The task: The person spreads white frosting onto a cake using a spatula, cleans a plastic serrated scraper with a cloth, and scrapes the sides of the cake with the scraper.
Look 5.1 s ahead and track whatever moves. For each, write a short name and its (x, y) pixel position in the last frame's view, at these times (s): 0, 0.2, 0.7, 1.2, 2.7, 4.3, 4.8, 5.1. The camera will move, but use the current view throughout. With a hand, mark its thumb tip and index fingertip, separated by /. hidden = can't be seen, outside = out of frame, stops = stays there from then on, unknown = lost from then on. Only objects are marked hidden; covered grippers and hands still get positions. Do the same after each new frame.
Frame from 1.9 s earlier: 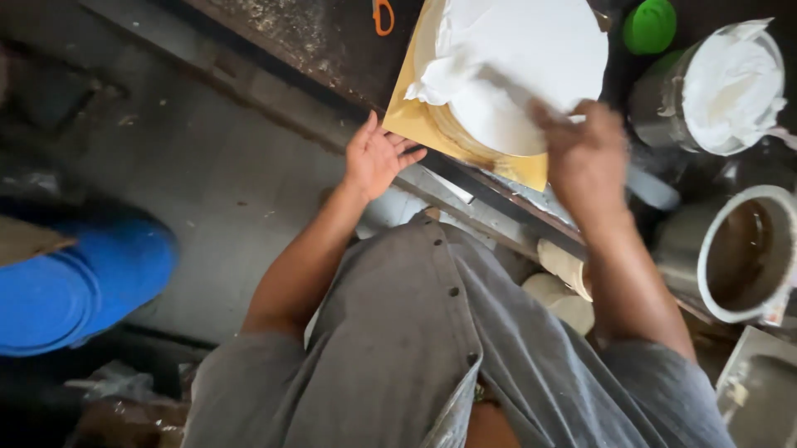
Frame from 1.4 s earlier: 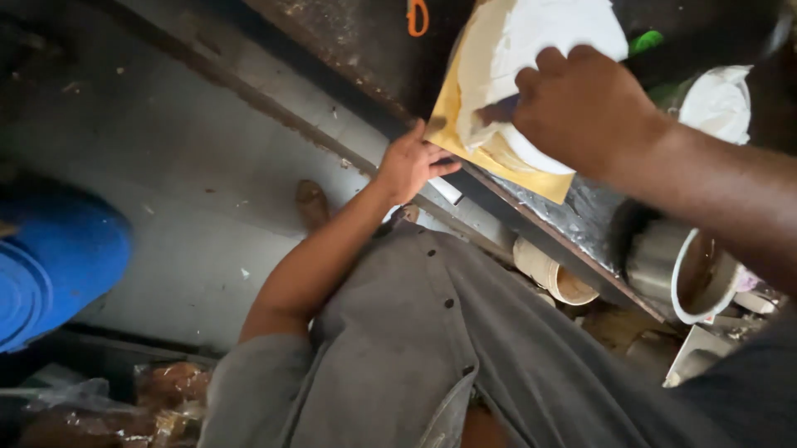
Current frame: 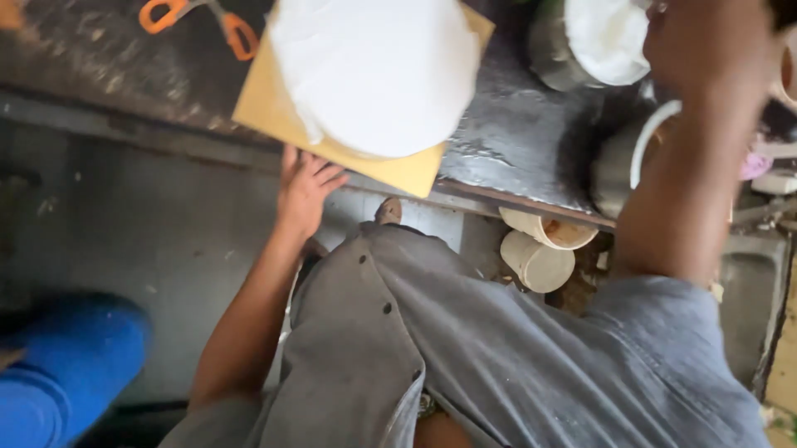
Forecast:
white frosted cake on gold square board: (371, 65) (364, 59) (354, 55) (380, 57) (324, 46) (372, 60) (365, 60) (363, 65)
metal icing spatula with black handle: hidden (633, 59) (603, 67) (428, 124) (277, 121) (656, 55) (596, 43) (624, 60)
left hand: (304, 155)/(297, 131) (312, 149)/(297, 126) (314, 160)/(298, 136) (302, 142)/(297, 122) (302, 169)/(311, 117) (303, 165)/(301, 136) (308, 164)/(309, 139) (311, 171)/(311, 147)

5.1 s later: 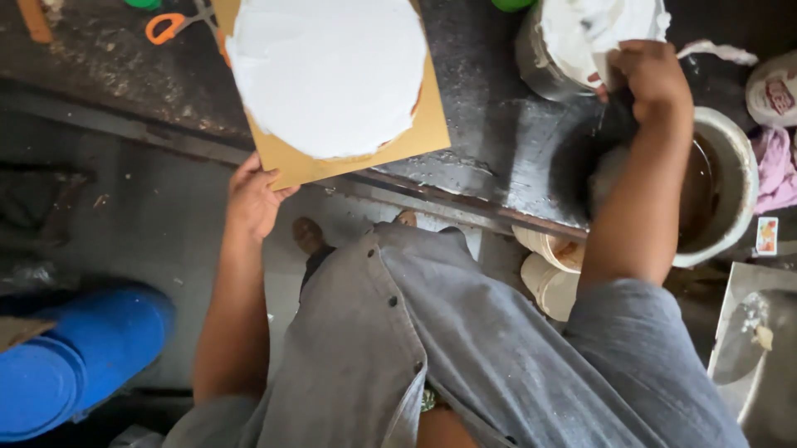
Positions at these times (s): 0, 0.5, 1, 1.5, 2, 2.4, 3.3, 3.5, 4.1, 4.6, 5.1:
white frosted cake on gold square board: (329, 68) (349, 63) (332, 59) (299, 64) (296, 63) (318, 79) (320, 89) (332, 63) (333, 56) stops
metal icing spatula with black handle: (606, 65) (318, 120) (266, 94) (197, 90) (207, 111) (204, 65) (176, 75) (336, 70) (632, 60) (576, 58) (521, 68)
left hand: (274, 168)/(279, 146) (285, 164)/(283, 128) (275, 156)/(283, 118) (276, 161)/(288, 124) (237, 135)/(279, 123) (230, 134)/(296, 126) (207, 114)/(285, 113) (209, 124)/(285, 124) (261, 134)/(265, 116) (263, 144)/(262, 126) (250, 139)/(255, 125)
right hand: (611, 55)/(601, 58) (346, 147)/(323, 119) (296, 110)/(277, 94) (231, 80)/(232, 74) (223, 104)/(211, 113) (228, 45)/(231, 44) (194, 68)/(184, 74) unknown

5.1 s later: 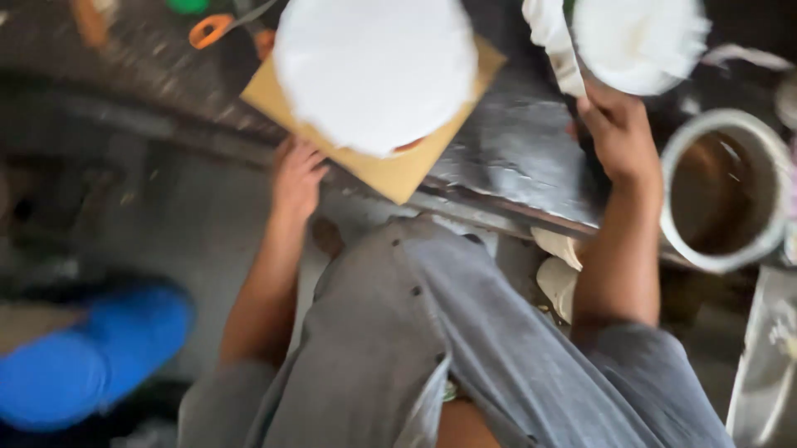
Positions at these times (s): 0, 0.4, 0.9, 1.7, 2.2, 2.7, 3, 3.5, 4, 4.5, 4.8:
white frosted cake on gold square board: (374, 65) (392, 61) (377, 58) (356, 68) (360, 55) (389, 68) (383, 62) (375, 58) (385, 69) stops
metal icing spatula with black handle: (569, 77) (354, 114) (290, 82) (263, 91) (281, 115) (576, 92) (693, 82) (637, 84) (501, 108) (447, 106) (313, 119)
left hand: (296, 143)/(299, 129) (301, 134)/(327, 126) (309, 132)/(338, 124) (306, 131)/(350, 134) (299, 126)/(351, 124) (341, 174)/(339, 136) (332, 173)/(332, 135) (336, 175)/(334, 137) (312, 168)/(329, 138) (307, 163)/(328, 131) (298, 155)/(331, 130)
right hand: (576, 103)/(571, 81) (384, 134)/(359, 111) (312, 88)/(313, 82) (295, 87)/(298, 79) (300, 119)/(284, 115) outside (708, 82)/(714, 75) (643, 67)/(634, 71) (508, 136)/(495, 127) (456, 130)/(440, 107) (343, 133)/(323, 115)

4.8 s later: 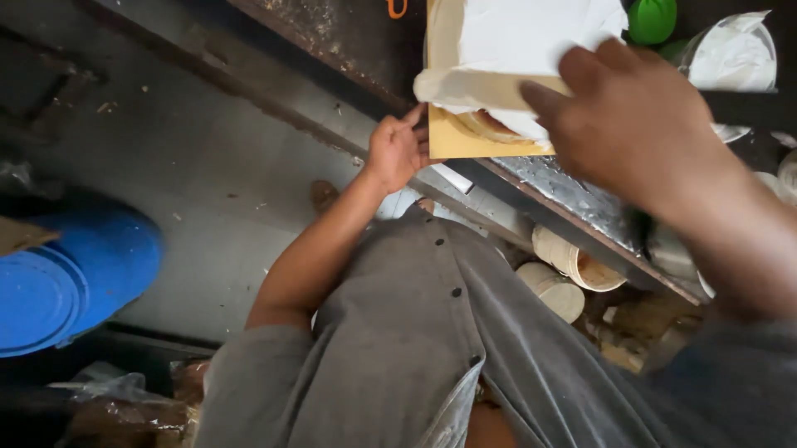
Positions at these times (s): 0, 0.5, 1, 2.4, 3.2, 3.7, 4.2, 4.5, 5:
white frosted cake on gold square board: (523, 56) (501, 58) (491, 81) (503, 50) (502, 63) (499, 60) (502, 53) (507, 56) (518, 52)
metal icing spatula with black handle: (529, 93) (467, 75) (457, 70) (594, 33) (594, 59) (592, 54) (594, 58) (599, 58) (602, 63)
left hand: (404, 117)/(434, 98) (390, 102)/(436, 96) (382, 96)/(440, 99) (384, 81)/(448, 102) (362, 71)/(430, 67) (392, 89)/(454, 98) (365, 72)/(433, 64) (362, 76)/(432, 72) (371, 82)/(427, 80)
right hand: (561, 116)/(544, 93) (507, 97)/(503, 85) (505, 72)/(465, 75) (524, 100)/(480, 96) (540, 126)/(531, 122) (538, 133)/(525, 121) (538, 136)/(530, 125) (541, 134)/(525, 127) (546, 139)/(537, 131)

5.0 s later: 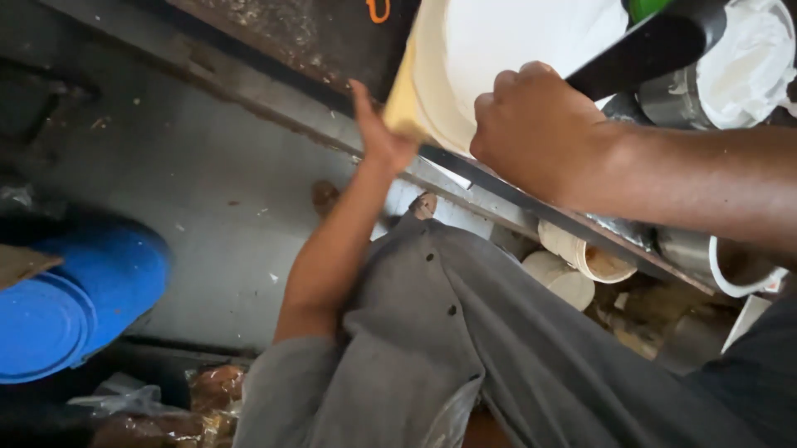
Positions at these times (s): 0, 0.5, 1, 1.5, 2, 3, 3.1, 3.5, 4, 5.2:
white frosted cake on gold square board: (511, 50) (510, 44) (508, 57) (514, 47) (515, 53) (521, 35) (520, 37) (516, 39) (517, 44) (514, 58)
metal icing spatula with black handle: (595, 77) (591, 73) (586, 85) (597, 73) (596, 81) (599, 65) (600, 61) (606, 61) (607, 68) hidden
left hand: (356, 90)/(415, 83) (369, 87)/(432, 92) (379, 92)/(438, 92) (354, 82)/(420, 77) (358, 84)/(424, 79) (374, 87)/(428, 76) (374, 88)/(433, 84) (360, 78)/(418, 65) (369, 84)/(427, 72) (347, 61)/(416, 69)
right hand: (536, 160)/(527, 150) (533, 153)/(524, 147) (532, 155)/(519, 139) (541, 154)/(525, 141) (535, 155)/(524, 143) (523, 149)/(507, 138) stops

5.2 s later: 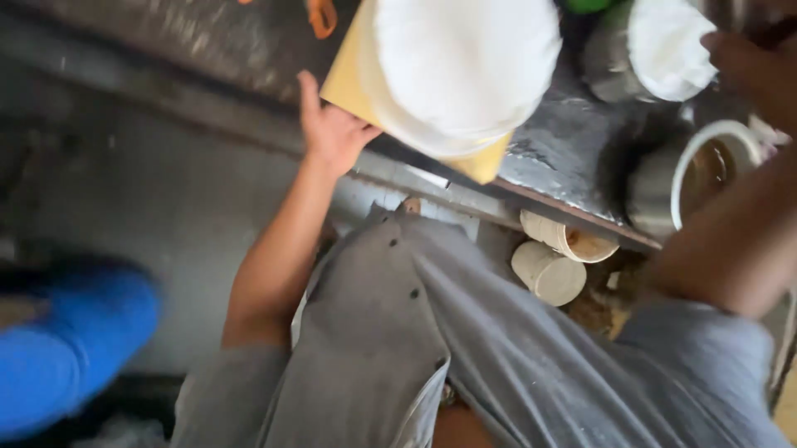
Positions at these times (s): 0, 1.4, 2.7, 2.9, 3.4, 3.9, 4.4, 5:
white frosted cake on gold square board: (455, 60) (431, 57) (437, 54) (436, 55) (432, 47) (434, 61) (431, 50) (426, 55)
metal icing spatula with black handle: hidden (566, 117) (544, 151) (544, 155) (649, 102) (573, 176) (535, 159) (533, 164)
left hand: (297, 82)/(367, 81) (286, 32)/(348, 27) (353, 133)/(410, 135) (352, 123)/(409, 125) (329, 117)/(390, 119) (329, 114)/(377, 104) (352, 121)/(410, 127) (328, 123)/(384, 114)

